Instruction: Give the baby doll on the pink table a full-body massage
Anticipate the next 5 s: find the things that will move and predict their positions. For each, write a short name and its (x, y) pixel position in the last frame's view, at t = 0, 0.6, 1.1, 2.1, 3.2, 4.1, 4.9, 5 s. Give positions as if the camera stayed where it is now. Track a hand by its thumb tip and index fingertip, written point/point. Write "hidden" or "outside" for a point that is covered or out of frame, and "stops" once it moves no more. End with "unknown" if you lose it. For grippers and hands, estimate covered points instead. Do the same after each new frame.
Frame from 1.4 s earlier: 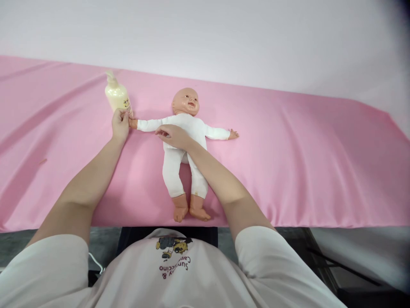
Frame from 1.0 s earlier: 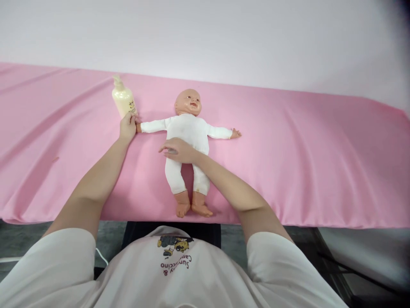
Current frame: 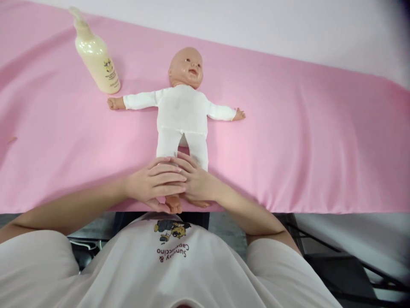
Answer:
left hand: (173, 213)/(183, 190) (174, 190)/(177, 189) (172, 202)/(168, 188) (173, 184)/(179, 178) (174, 201)/(179, 192) (171, 184)/(173, 183) (167, 190)/(162, 187) (168, 191)/(161, 189)
right hand: (171, 188)/(159, 182) (177, 184)/(169, 180) (177, 188)/(177, 189) (172, 194)/(173, 192) (173, 192)/(176, 190) (178, 186)/(174, 186) (176, 191)/(172, 189) (176, 190)/(172, 189)

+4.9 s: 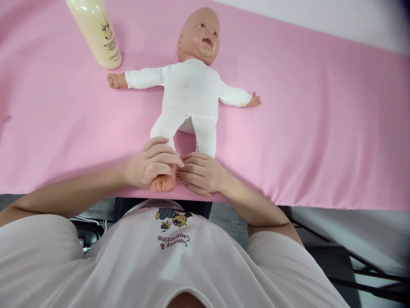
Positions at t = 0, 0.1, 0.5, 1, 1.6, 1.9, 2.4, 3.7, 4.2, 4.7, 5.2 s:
left hand: (172, 179)/(167, 176) (173, 180)/(166, 178) (179, 183)/(178, 177) (176, 167)/(177, 165) (176, 179)/(176, 168) (176, 180)/(172, 174) (177, 181)/(177, 177) (182, 202)/(175, 199) (182, 196)/(179, 190) (183, 188)/(198, 168) (179, 184)/(194, 161)
right hand: (181, 180)/(176, 178) (181, 180)/(176, 178) (181, 178)/(178, 177) (183, 177)/(178, 177) (184, 177)/(181, 180) (183, 176)/(179, 179) (183, 177)/(179, 178) (197, 144)/(205, 122) (200, 138)/(211, 113) unknown

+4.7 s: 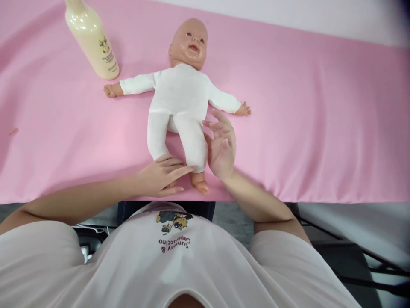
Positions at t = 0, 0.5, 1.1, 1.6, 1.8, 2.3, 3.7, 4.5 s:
left hand: (183, 189)/(196, 169) (178, 185)/(189, 161) (176, 178)/(187, 171) (178, 188)/(183, 186) (180, 190)/(185, 186) (180, 189)/(186, 186) (175, 187)/(182, 185) (173, 174)/(177, 174)

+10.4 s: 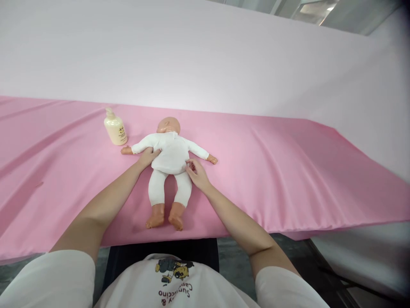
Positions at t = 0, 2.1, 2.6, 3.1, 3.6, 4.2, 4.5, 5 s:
left hand: (164, 147)/(159, 149) (175, 141)/(181, 140) (166, 150)/(163, 139) (171, 158)/(170, 145) (176, 162)/(172, 147) (169, 159)/(169, 145) (167, 157)/(167, 145) (172, 147)/(171, 144)
right hand: (184, 167)/(185, 163) (170, 128)/(168, 118) (171, 150)/(176, 139) (170, 156)/(168, 144) (169, 146)/(169, 136) (173, 157)/(175, 147) (172, 164)/(170, 153) (171, 168)/(166, 166)

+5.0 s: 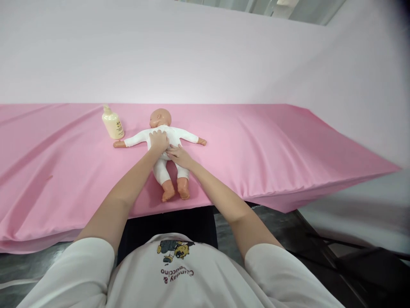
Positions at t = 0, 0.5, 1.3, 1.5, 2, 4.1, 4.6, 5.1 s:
left hand: (166, 137)/(165, 134) (165, 137)/(161, 127) (155, 138)/(150, 132) (154, 138)/(147, 132) (148, 139)/(141, 133) (167, 144)/(167, 140) unknown
right hand: (167, 154)/(162, 154) (163, 138)/(168, 149) (164, 136)/(169, 127) (173, 137)/(178, 131) (172, 132)/(178, 131) unknown

